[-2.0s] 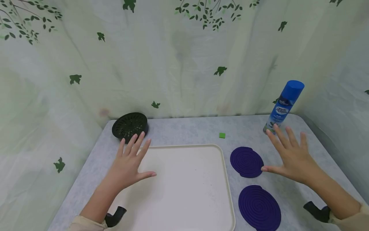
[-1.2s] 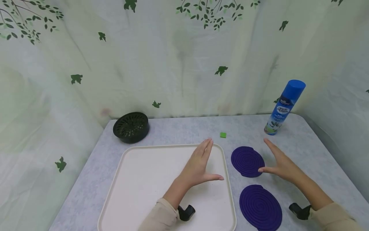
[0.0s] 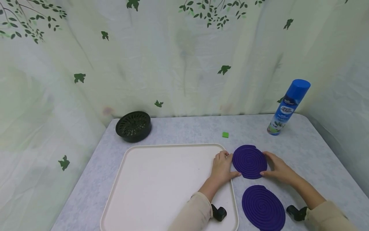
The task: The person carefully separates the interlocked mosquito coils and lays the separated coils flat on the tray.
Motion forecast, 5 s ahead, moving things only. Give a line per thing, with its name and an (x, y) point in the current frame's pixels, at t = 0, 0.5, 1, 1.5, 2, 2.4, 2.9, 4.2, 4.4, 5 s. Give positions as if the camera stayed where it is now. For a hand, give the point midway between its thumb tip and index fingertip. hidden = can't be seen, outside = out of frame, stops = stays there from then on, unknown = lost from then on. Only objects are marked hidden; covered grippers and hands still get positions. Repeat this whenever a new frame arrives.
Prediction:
small purple spiral mosquito coil: (249, 162) (250, 159) (244, 154) (225, 157) (221, 158) (218, 159) (220, 159) (216, 166) stops
small purple spiral mosquito coil: (250, 162) (251, 159) (245, 154) (226, 157) (222, 158) (219, 159) (221, 159) (218, 166) stops
left hand: (231, 164) (230, 158) (224, 154) (208, 155) (210, 158) (216, 163) (212, 161) (209, 168) stops
right hand: (255, 162) (257, 155) (254, 149) (236, 154) (221, 158) (217, 158) (216, 158) (213, 162) stops

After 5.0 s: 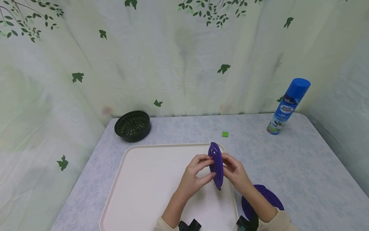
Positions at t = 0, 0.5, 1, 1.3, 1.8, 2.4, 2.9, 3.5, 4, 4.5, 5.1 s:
small purple spiral mosquito coil: (214, 166) (215, 167) (214, 168) (214, 169) (213, 168) (211, 165) (205, 163) (202, 158) (202, 154) (198, 156) (197, 156)
small purple spiral mosquito coil: (217, 166) (217, 167) (218, 168) (218, 169) (218, 169) (219, 169) (213, 166) (212, 161) (216, 156) stops
left hand: (209, 169) (209, 171) (207, 171) (209, 174) (211, 175) (208, 163) (200, 158) (194, 156) (190, 156) (187, 153) (185, 153)

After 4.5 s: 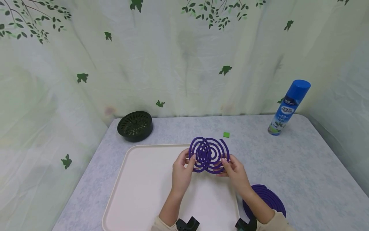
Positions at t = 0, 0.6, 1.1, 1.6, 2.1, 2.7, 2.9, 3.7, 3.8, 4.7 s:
small purple spiral mosquito coil: (200, 155) (199, 155) (200, 155) (201, 155) (201, 158) (200, 158) (200, 159) (196, 155) (196, 156) (190, 161)
left hand: (189, 152) (187, 152) (187, 152) (191, 153) (191, 155) (189, 154) (189, 154) (183, 149) (183, 150) (178, 153)
right hand: (214, 159) (214, 162) (216, 160) (216, 160) (214, 162) (219, 160) (220, 160) (223, 154) stops

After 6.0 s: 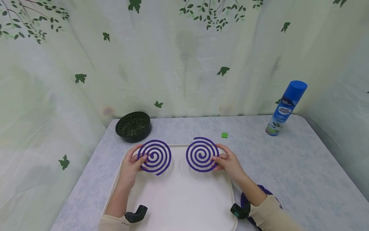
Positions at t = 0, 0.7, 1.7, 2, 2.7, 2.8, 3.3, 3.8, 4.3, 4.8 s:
small purple spiral mosquito coil: (155, 157) (152, 164) stops
small purple spiral mosquito coil: (202, 155) (197, 162) stops
large purple spiral mosquito coil: (260, 203) (260, 203) (260, 203) (260, 203) (260, 203) (260, 203) (262, 205) (262, 204) (254, 182) (229, 167)
large purple spiral mosquito coil: (261, 204) (261, 204) (261, 204) (261, 204) (261, 204) (261, 204) (263, 206) (263, 205) (255, 183) (230, 168)
left hand: (140, 150) (138, 159) (150, 156) (182, 174) (232, 208) (236, 209) (239, 209) (241, 207) (230, 184) (213, 166)
right hand: (209, 150) (203, 161) (214, 160) (239, 172) (261, 194) (261, 196) (260, 198) (265, 196) (258, 174) (234, 161)

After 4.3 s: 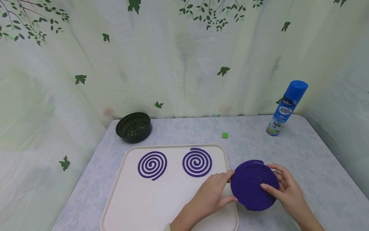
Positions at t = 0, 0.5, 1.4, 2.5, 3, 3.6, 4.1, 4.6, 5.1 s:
large purple spiral mosquito coil: (254, 185) (228, 170) (217, 163) (215, 166) (215, 166) (213, 168) (211, 171) (209, 171) (203, 164)
large purple spiral mosquito coil: (255, 185) (230, 170) (218, 164) (217, 167) (218, 168) (223, 171) (222, 175) (223, 177) (225, 168)
left hand: (231, 185) (213, 166) (211, 166) (207, 167) (208, 166) (201, 162) (198, 161) (196, 161) (187, 154)
right hand: (259, 175) (234, 161) (216, 163) (212, 165) (214, 165) (215, 160) (218, 162) (221, 162) (225, 155)

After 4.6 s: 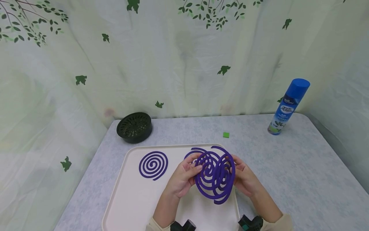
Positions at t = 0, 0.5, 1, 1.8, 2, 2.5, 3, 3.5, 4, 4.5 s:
large purple spiral mosquito coil: (209, 171) (203, 164) (202, 161) (202, 163) (201, 161) (195, 156) (194, 159) (169, 170) (148, 197) (143, 204)
large purple spiral mosquito coil: (224, 177) (225, 169) (227, 166) (227, 167) (228, 164) (230, 159) (226, 160) (221, 172) (208, 194) (207, 196)
left hand: (197, 161) (188, 154) (190, 156) (186, 153) (185, 152) (178, 149) (176, 149) (152, 159) (134, 185) (130, 194)
right hand: (222, 161) (226, 154) (227, 151) (226, 153) (228, 151) (233, 149) (231, 151) (226, 160) (209, 181) (207, 184)

